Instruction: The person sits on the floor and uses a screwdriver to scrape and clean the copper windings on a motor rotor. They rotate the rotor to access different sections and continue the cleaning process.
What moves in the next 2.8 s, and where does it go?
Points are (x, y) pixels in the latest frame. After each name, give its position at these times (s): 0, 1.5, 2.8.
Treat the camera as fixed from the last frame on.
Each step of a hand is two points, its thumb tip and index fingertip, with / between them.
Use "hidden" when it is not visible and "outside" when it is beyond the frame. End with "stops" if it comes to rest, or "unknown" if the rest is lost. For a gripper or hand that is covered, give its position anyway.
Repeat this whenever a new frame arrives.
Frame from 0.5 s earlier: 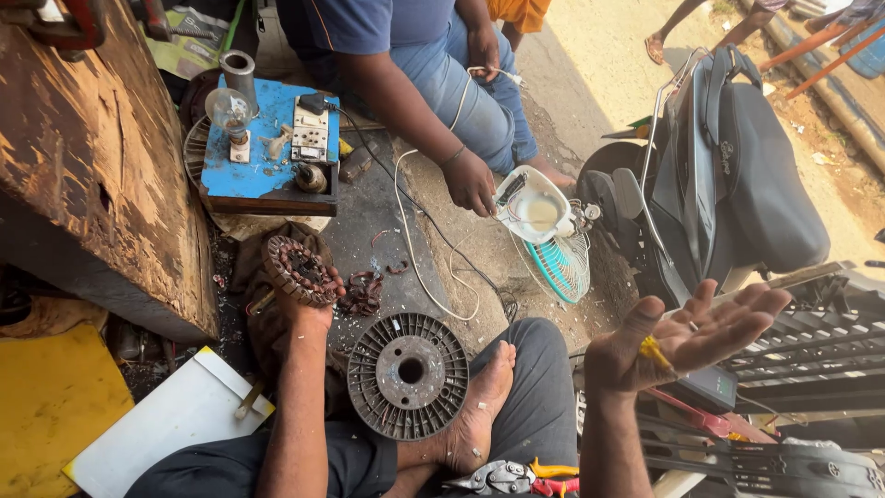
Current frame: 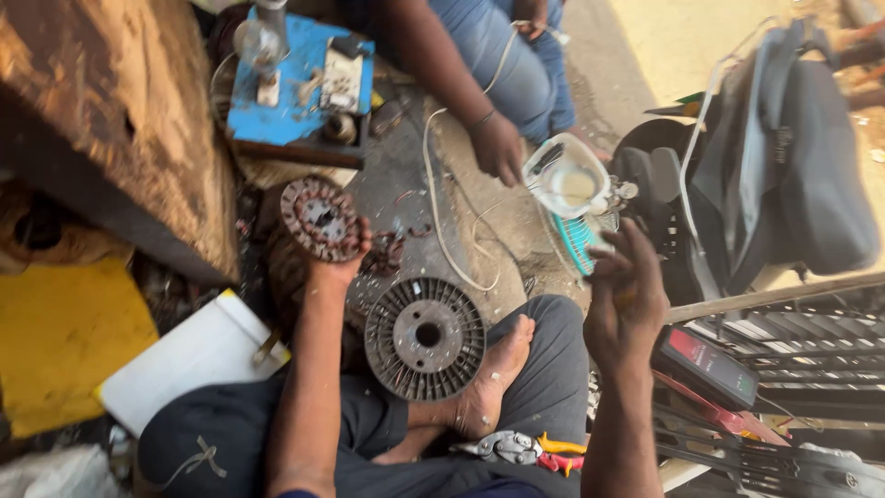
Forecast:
round motor rotor with copper windings: (322, 219) (341, 224) (353, 229)
yellow-handled screwdriver: (625, 293) (377, 254) (377, 255)
left hand: (305, 209)/(345, 197) (315, 214)/(360, 197) (328, 218)/(359, 206)
right hand: (601, 267)/(627, 236) (378, 269)/(378, 258) (383, 270)/(371, 249)

